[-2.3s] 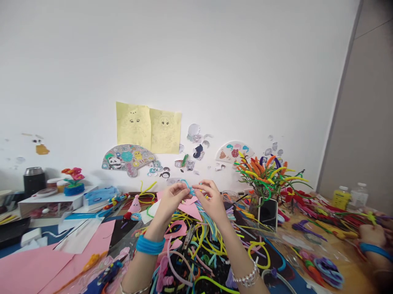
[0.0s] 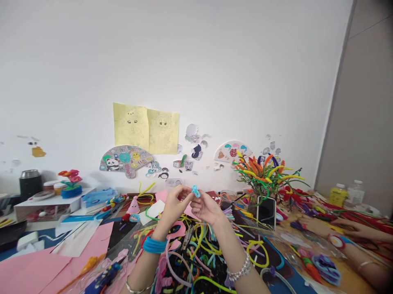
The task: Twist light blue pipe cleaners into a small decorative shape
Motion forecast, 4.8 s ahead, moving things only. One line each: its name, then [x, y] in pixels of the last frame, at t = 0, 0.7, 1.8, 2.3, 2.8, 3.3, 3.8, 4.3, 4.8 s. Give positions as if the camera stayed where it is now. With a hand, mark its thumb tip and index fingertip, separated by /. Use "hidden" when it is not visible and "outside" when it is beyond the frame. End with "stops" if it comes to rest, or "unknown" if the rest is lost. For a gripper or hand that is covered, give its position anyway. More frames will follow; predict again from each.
light blue pipe cleaner: [196, 192] [195, 192] [193, 191] [194, 187] [191, 189] [188, 196] [189, 201] [191, 198] [191, 192]
left hand: [194, 194]/[193, 193] [193, 192]/[192, 196] [192, 193]/[191, 193] [189, 189]/[189, 184] [189, 189]/[188, 191] [187, 192]/[192, 184] [189, 198]/[195, 197] [189, 195]/[194, 195] [187, 189]/[186, 184]
right hand: [194, 188]/[196, 195] [192, 190]/[194, 197] [196, 192]/[193, 194] [197, 191]/[197, 191] [195, 189]/[193, 186] [190, 200]/[190, 191] [191, 206]/[193, 197] [191, 201]/[193, 195] [193, 197]/[196, 191]

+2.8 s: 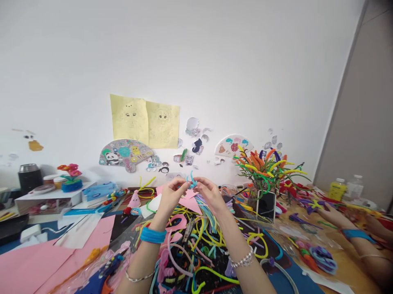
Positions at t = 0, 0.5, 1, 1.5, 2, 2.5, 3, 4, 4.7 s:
light blue pipe cleaner: [192, 183] [189, 191] [191, 196] [193, 192] [192, 186] [191, 188] [193, 191] [193, 191] [192, 187]
left hand: [190, 184]/[190, 185] [188, 186]/[194, 178] [190, 193]/[197, 192] [190, 189]/[195, 190] [188, 183]/[187, 178] [191, 188]/[190, 189] [192, 191]/[192, 190] [193, 189]/[195, 188] [192, 186]/[193, 188]
right hand: [197, 184]/[194, 180] [192, 194]/[192, 186] [193, 200]/[194, 191] [193, 195]/[194, 189] [194, 191]/[198, 186] [194, 190]/[192, 187] [194, 189]/[192, 187] [194, 188]/[192, 187] [195, 186]/[194, 184]

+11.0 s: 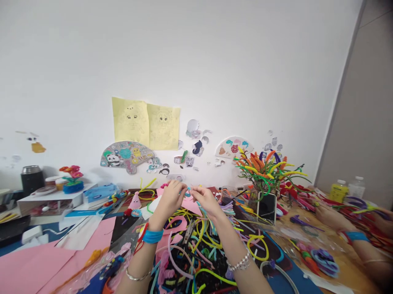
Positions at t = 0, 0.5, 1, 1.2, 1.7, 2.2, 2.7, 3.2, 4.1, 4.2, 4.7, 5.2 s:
light blue pipe cleaner: [189, 192] [185, 193] [190, 188] [191, 185] [189, 185] [192, 188] [197, 190] [199, 190] [192, 184] stops
left hand: [187, 190]/[188, 192] [187, 191]/[189, 198] [188, 189]/[189, 190] [189, 190]/[192, 188] [189, 185]/[189, 185] [190, 190]/[191, 188] [197, 195]/[195, 196] [197, 192]/[198, 193] [190, 187]/[189, 191] [192, 189]/[191, 192] [194, 185]/[194, 189] [192, 187]/[192, 188]
right hand: [190, 191]/[188, 195] [190, 194]/[190, 196] [193, 188]/[190, 187] [194, 186]/[195, 185] [193, 189]/[193, 186] [195, 188]/[194, 186] [195, 190]/[193, 188] [195, 189]/[191, 190] [194, 189]/[191, 190] [195, 187]/[192, 190] [197, 183]/[195, 186] [197, 184]/[194, 187]

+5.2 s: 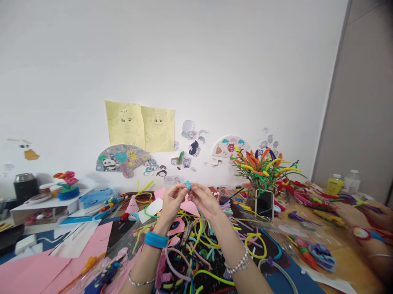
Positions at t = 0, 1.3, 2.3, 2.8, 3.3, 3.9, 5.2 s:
right hand: [191, 185]/[189, 188] [188, 192]/[186, 195] [189, 190]/[188, 192] [185, 192]/[187, 192] [191, 186]/[191, 188] [190, 187]/[190, 189] [188, 188]/[187, 189]

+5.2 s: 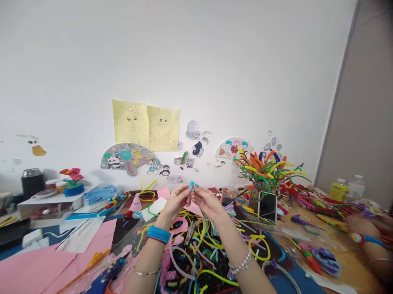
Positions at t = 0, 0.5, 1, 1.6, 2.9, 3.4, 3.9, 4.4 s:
left hand: [192, 189]/[193, 187] [191, 188]/[191, 191] [195, 189]/[196, 195] [191, 187]/[191, 188] stops

